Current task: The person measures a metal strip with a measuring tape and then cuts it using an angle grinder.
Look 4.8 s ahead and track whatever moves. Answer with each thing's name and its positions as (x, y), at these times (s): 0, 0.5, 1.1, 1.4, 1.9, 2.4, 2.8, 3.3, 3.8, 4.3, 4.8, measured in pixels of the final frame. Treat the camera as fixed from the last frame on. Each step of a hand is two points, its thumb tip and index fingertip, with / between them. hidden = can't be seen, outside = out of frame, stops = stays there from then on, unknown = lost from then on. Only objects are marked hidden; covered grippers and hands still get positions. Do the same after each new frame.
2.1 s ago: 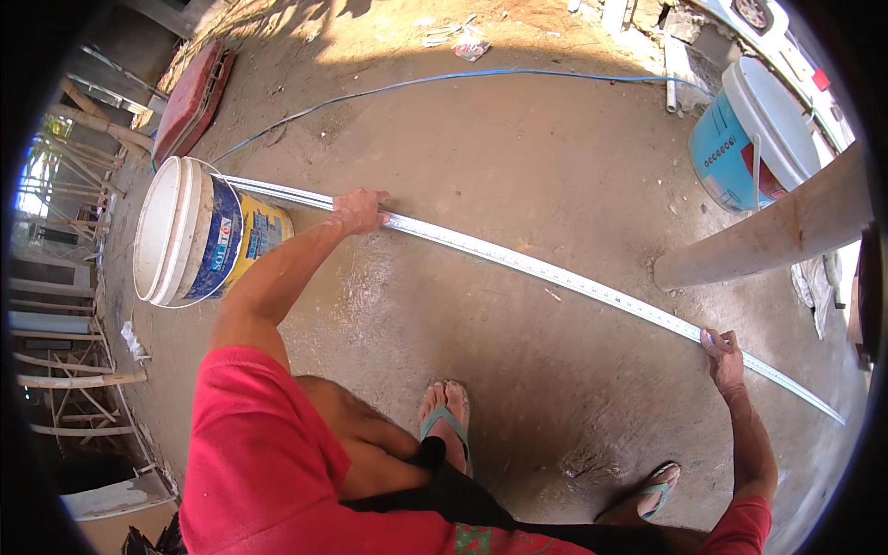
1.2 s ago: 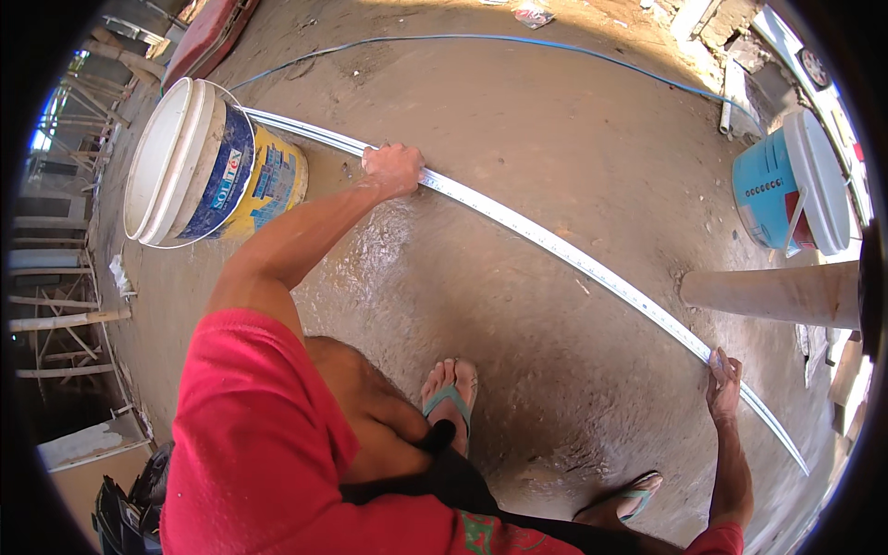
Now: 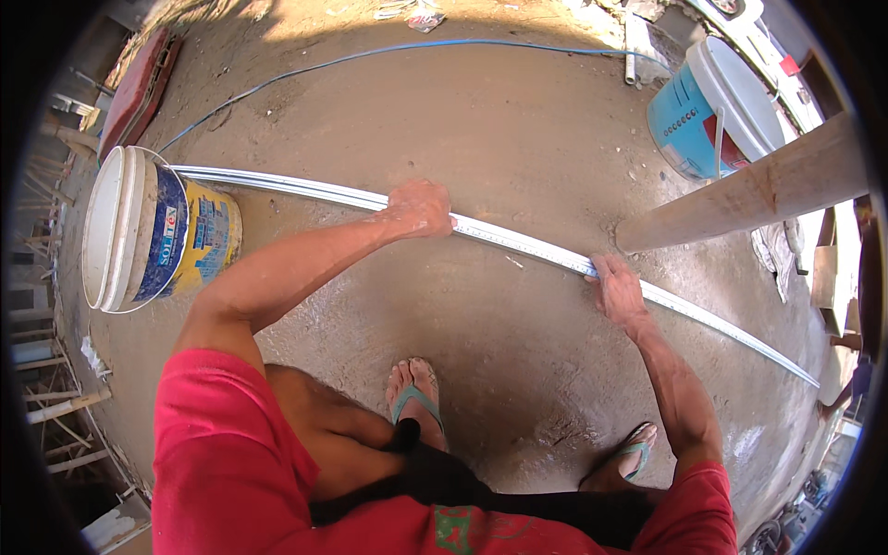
green tape measure: (444, 219) (545, 252) (515, 236) (463, 216) (456, 218) (462, 220) (463, 219) (499, 228) (565, 234) (570, 231) (585, 239)
long silver metal strip: (555, 255) (608, 277) (601, 273) (586, 266) (589, 267) (595, 270) (594, 270) (607, 272) (627, 266) (635, 264) (644, 274)
left hand: (449, 223)/(442, 215) (558, 262)/(548, 241) (528, 247)/(512, 234) (473, 228)/(461, 213) (465, 223)/(462, 214) (465, 225)/(460, 219) (462, 224)/(458, 219) (500, 231)/(491, 225) (563, 234)/(551, 222) (570, 230)/(558, 221) (585, 243)/(571, 226)
right hand: (594, 280)/(596, 263) (662, 311)/(663, 292) (666, 308)/(666, 293) (666, 310)/(666, 290) (665, 310)/(669, 286) (664, 311)/(666, 285) (633, 297)/(638, 275) (648, 303)/(649, 282) (689, 308)/(690, 290) (692, 303)/(693, 286) (699, 310)/(700, 295)

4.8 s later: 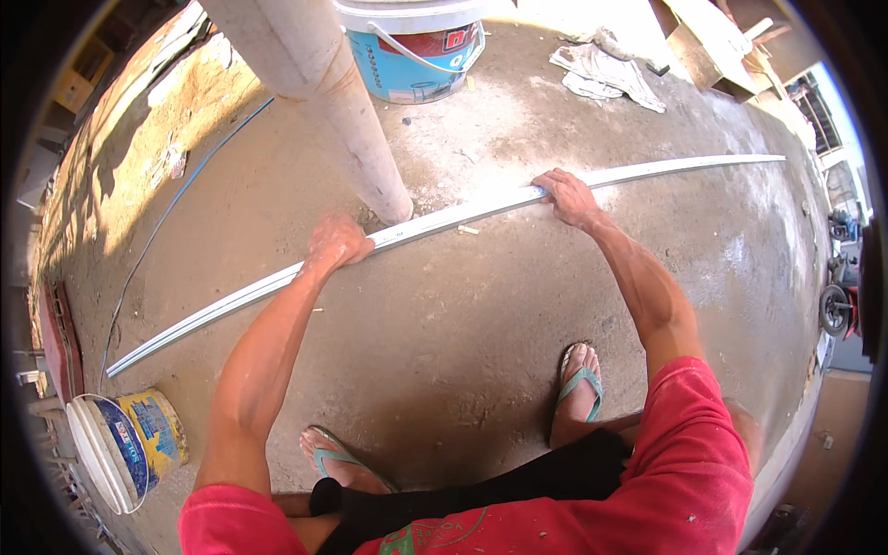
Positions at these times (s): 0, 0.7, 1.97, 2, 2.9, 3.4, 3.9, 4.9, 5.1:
green tape measure: (364, 241) (485, 215) (503, 215) stops
long silver metal strip: (458, 215) (528, 205) (551, 205) stops
small brown marking shard: hidden hidden (662, 250) (662, 250) (641, 259) (642, 257) (592, 152) (570, 179) (570, 178)
left hand: (364, 245)/(349, 239) (496, 214)/(471, 215) (506, 219)/(485, 217) (506, 220)/(485, 217) (511, 219)/(494, 217) stops
right hand: (547, 197)/(535, 184) (633, 186)/(622, 172) (636, 187)/(628, 172) (637, 186)/(629, 171) (651, 265)/(650, 253) (654, 263)/(647, 253) (598, 161)/(592, 151) (571, 186)/(571, 177) (572, 187)/(575, 182)

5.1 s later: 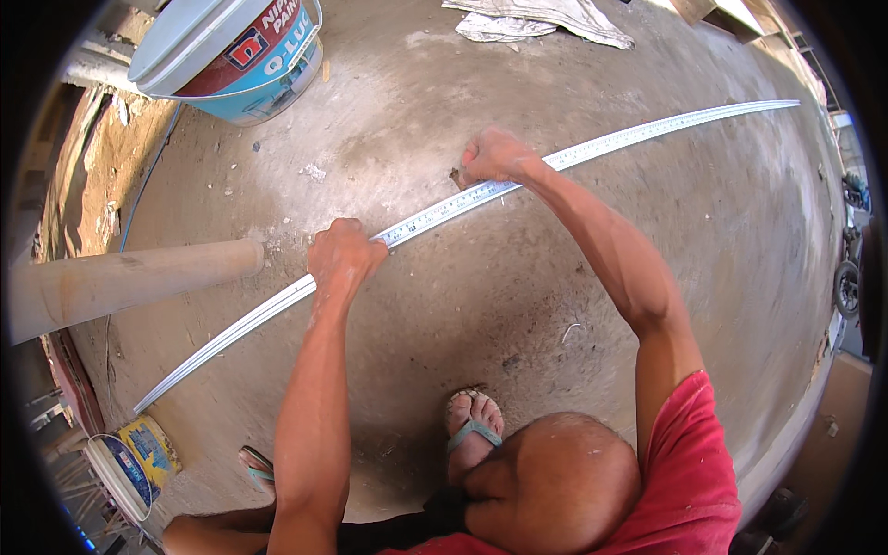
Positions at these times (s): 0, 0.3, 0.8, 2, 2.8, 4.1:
green tape measure: (372, 243) (370, 244) (369, 245) (367, 247) (446, 262) hidden
left hand: (380, 246)/(359, 246) (380, 245)/(357, 244) (376, 248)/(355, 248) (375, 246)/(352, 244) (465, 265)/(458, 279) unknown
right hand: (471, 181)/(478, 171) (472, 181)/(478, 177) (455, 186)/(465, 170) (558, 117)/(575, 112) (724, 158)/(705, 138) unknown

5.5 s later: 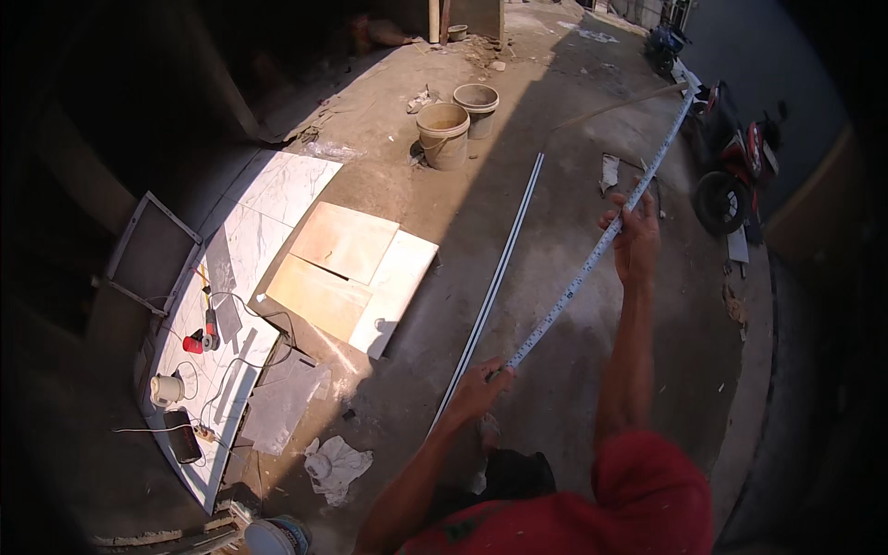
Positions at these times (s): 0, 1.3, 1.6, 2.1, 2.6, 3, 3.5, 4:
green tape measure: (497, 375) (450, 433) (436, 442) (443, 434) (427, 462) (416, 477) (388, 535) (385, 534)
left hand: (510, 379)/(508, 377) (420, 482)/(421, 470) (405, 495)/(406, 480) (413, 490)/(413, 482) (404, 516)/(397, 504) (391, 533)/(389, 522) outside (334, 552)/(354, 541)
right hand: (635, 205)/(636, 183) (542, 362)/(531, 360) (525, 353)/(514, 355) (500, 380)/(488, 381) (499, 382)/(488, 381) (458, 396)/(442, 397) (415, 408)/(405, 408) (330, 462)/(331, 463)

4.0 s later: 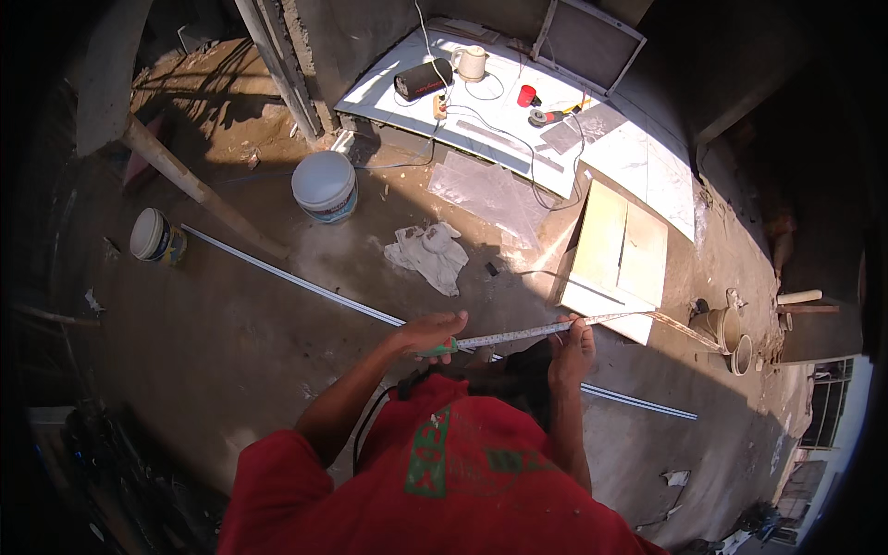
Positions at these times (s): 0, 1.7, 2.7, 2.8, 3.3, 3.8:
green tape measure: (438, 348) (434, 236) (463, 164) (470, 150) (475, 143) (479, 139)
left hand: (466, 321)/(461, 332) (402, 202)/(423, 229) (473, 175)/(454, 161) (479, 161)/(464, 148) (485, 153)/(469, 138) (454, 223)/(430, 212)
right hand: (585, 324)/(575, 320) (556, 236)/(562, 235) (579, 180)/(582, 174) (575, 168)/(578, 160) (557, 130)/(547, 114) (560, 135)/(548, 122)

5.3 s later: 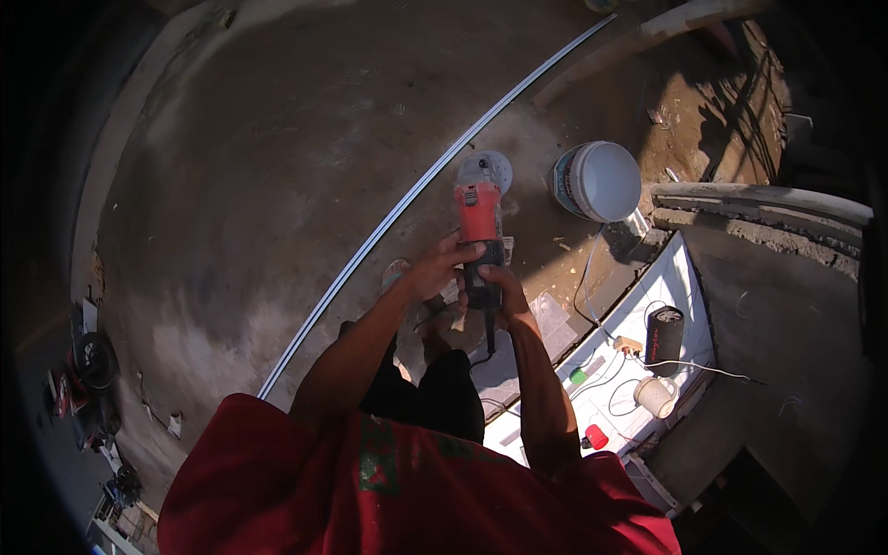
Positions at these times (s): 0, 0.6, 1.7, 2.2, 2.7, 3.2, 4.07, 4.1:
red angle grinder: (480, 222) (512, 243) (503, 139) (514, 124) (596, 132) (589, 116) (495, 115) (492, 116)
left hand: (477, 245)/(484, 232) (529, 278)/(513, 242) (513, 173)/(500, 153) (529, 157)/(504, 137) (618, 179)/(593, 151) (608, 161)/(576, 137) (499, 135)/(487, 128) (495, 140)/(481, 130)
right hand: (488, 265)/(470, 269) (529, 233)/(506, 245) (519, 136)/(501, 147) (535, 114)/(507, 127) (613, 129)/(583, 139) (606, 107)/(575, 112) (496, 144)/(491, 133) (494, 145)/(489, 133)

